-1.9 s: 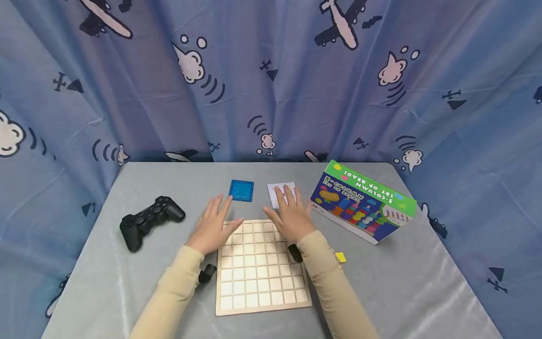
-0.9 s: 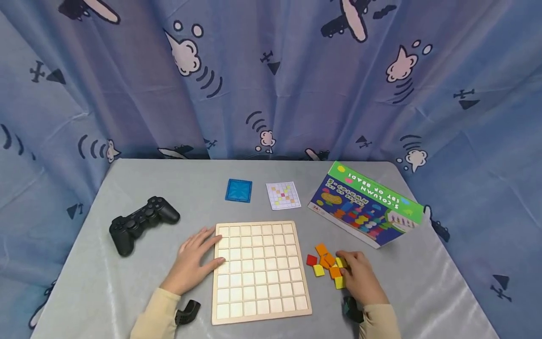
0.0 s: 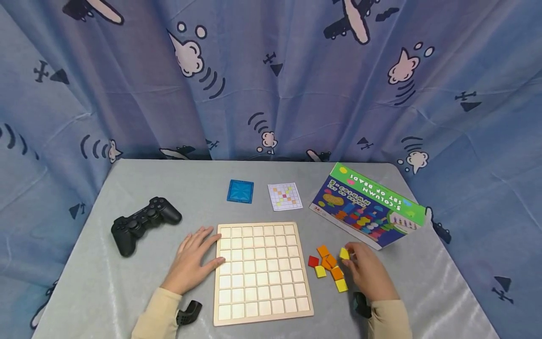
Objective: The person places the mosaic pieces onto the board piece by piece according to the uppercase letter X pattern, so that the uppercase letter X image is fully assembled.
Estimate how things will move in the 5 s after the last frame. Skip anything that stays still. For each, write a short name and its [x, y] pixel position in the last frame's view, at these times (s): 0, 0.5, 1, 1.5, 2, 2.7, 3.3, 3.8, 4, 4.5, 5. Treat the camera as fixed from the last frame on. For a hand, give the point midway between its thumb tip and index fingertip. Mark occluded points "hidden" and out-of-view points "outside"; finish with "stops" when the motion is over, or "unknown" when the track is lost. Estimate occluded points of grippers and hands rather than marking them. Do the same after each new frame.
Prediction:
yellow square mosaic tile: [345, 253] [269, 233] [237, 243] stops
yellow square mosaic tile: [341, 285] [341, 285] [341, 285] [341, 285] [341, 285] [341, 285] [341, 285] [343, 285] [342, 284] [352, 288] [324, 254]
right hand: [351, 253] [280, 237] [247, 243] [245, 243] [246, 239] [343, 269] [345, 276] [349, 285] [350, 288] [360, 292] [335, 257]

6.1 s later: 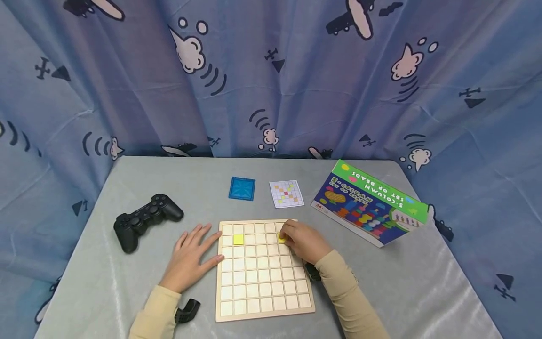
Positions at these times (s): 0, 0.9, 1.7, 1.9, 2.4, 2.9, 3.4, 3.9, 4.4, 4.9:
orange square mosaic tile: [338, 270] [338, 270] [338, 270] [338, 270] [338, 271] [338, 271] [337, 264] [294, 240] [258, 244] [250, 250]
right hand: [292, 239] [291, 239] [334, 254] [345, 267] [348, 275] [347, 274] [347, 267] [307, 245] [270, 247] [260, 252]

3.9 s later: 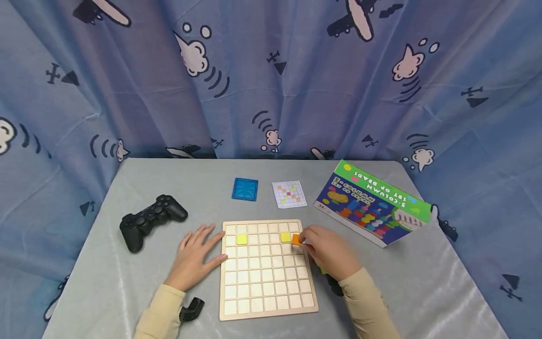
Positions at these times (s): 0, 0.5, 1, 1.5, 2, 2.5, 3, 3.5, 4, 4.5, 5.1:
orange square mosaic tile: [296, 239] [262, 244] [253, 250] stops
right hand: [309, 245] [273, 246] [263, 252] [262, 252] [262, 252] [268, 251] [326, 257] [337, 260] [342, 260] [341, 260] [340, 249]

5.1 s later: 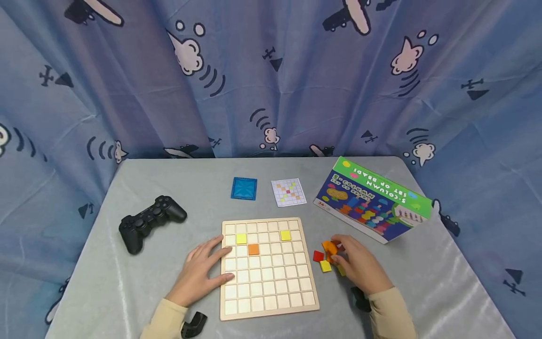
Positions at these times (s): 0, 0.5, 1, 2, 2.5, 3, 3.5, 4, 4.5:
orange square mosaic tile: [332, 248] [299, 243] [277, 246] stops
right hand: [340, 247] [307, 243] [287, 246] [284, 248] [283, 247] [324, 253] [351, 277] stops

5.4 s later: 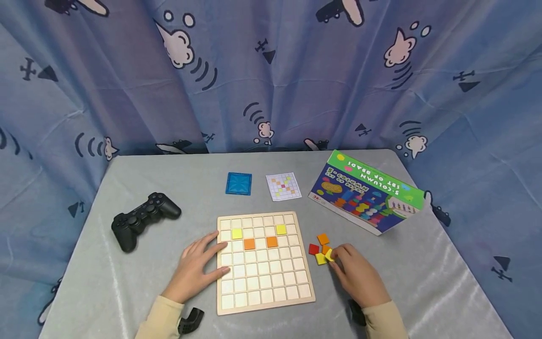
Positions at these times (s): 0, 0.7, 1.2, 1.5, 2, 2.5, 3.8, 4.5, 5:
yellow square mosaic tile: [329, 255] [276, 250] [261, 254] stops
right hand: [339, 261] [288, 255] [273, 255] [272, 257] [271, 257] [270, 257] [331, 248] [333, 251] [335, 251]

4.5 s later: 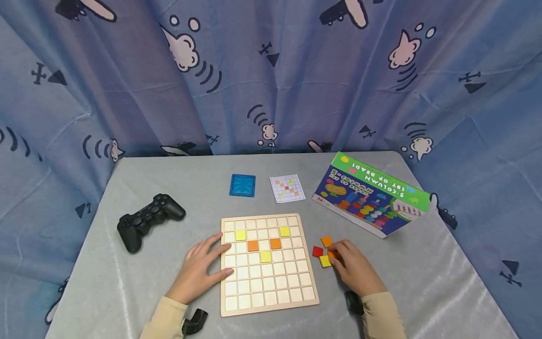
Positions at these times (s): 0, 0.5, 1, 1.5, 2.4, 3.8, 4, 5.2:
orange square mosaic tile: [330, 254] [332, 255] [324, 249] [287, 250] [253, 259] [253, 274] stops
right hand: [337, 254] [339, 253] [332, 249] [294, 252] [260, 259] [260, 273] [260, 272] [330, 264]

